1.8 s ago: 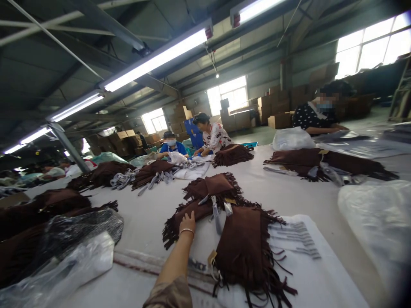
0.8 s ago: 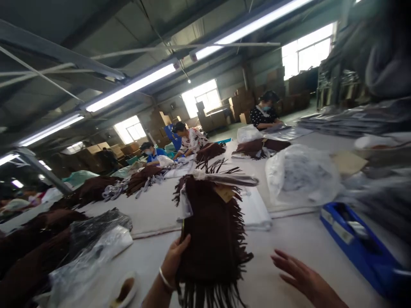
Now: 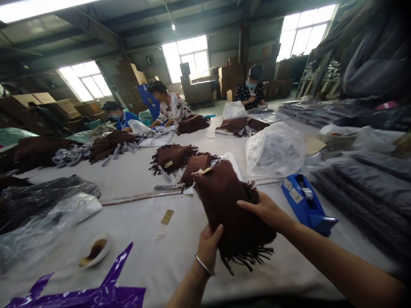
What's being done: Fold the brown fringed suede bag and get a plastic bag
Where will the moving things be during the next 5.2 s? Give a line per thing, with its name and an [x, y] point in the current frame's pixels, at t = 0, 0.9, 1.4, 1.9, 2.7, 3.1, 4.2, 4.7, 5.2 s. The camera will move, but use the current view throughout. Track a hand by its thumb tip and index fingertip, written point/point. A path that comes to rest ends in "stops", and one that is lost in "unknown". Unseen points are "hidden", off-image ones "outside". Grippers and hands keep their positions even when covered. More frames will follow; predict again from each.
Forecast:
brown fringed suede bag: [232, 212] [242, 221] [235, 206] [232, 225] [232, 227] [229, 225] [232, 224] [232, 224] [232, 228]
left hand: [223, 225]/[224, 216] [258, 257]/[261, 239] [233, 266]/[237, 262] [206, 268]/[205, 259] [179, 255]/[180, 247] [183, 246]/[183, 236] [224, 277]/[226, 268] [183, 246]/[190, 240] outside
right hand: [240, 202]/[236, 188] [251, 221]/[249, 220] [239, 221]/[223, 206] [250, 249]/[236, 237] [227, 260]/[222, 262] [217, 263]/[210, 250] [209, 252]/[209, 254] [222, 242]/[223, 237] [226, 264]/[219, 238]

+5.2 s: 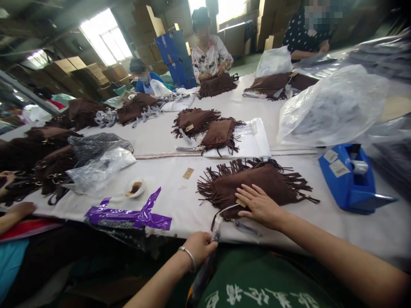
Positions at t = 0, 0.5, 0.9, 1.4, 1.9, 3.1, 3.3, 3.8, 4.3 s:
brown fringed suede bag: [250, 187] [254, 190] [251, 185] [252, 192] [253, 194] [259, 193] [261, 191] [267, 195] [275, 200]
left hand: [218, 244]/[212, 251] [245, 223]/[250, 231] [219, 216]/[226, 218] [221, 204]/[225, 200] [220, 200]/[231, 199] [256, 202]/[253, 189] [277, 218]/[281, 199] [284, 212]/[299, 207] [285, 229]/[305, 228]
right hand: [239, 214]/[235, 195] [243, 225]/[237, 202] [247, 212]/[234, 198] [252, 209]/[236, 200] [255, 214]/[238, 202] [270, 205]/[263, 190] [318, 217]/[306, 208] [325, 209]/[293, 205] [346, 189]/[309, 174]

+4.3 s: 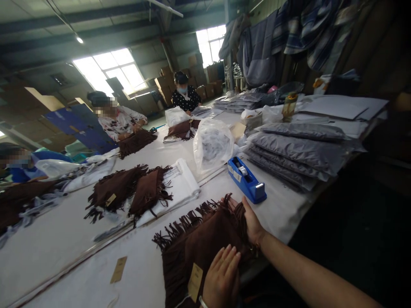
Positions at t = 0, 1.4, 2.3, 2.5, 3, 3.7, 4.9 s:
brown fringed suede bag: [204, 250] [196, 244] [206, 253] [206, 252] [205, 252] [208, 253] [198, 252]
left hand: [232, 270]/[241, 255] [179, 217]/[190, 216] [211, 233]/[207, 213] [221, 237]/[222, 222] [199, 225]/[204, 222] [218, 231]/[222, 228] [222, 227]/[227, 225]
right hand: [243, 199]/[224, 197] [195, 207]/[192, 215] [225, 222]/[215, 212] [226, 211]/[222, 208] [215, 242]/[209, 221] [229, 226]/[222, 216] [234, 257]/[226, 257]

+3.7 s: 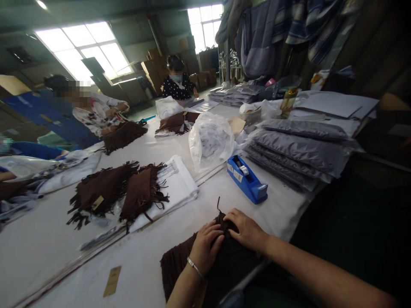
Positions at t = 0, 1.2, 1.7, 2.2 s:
brown fringed suede bag: [212, 261] [202, 261] [226, 224] [210, 261]
right hand: [233, 230]/[224, 220] [245, 271]/[236, 271] [215, 209]/[210, 205] [244, 296]/[227, 287]

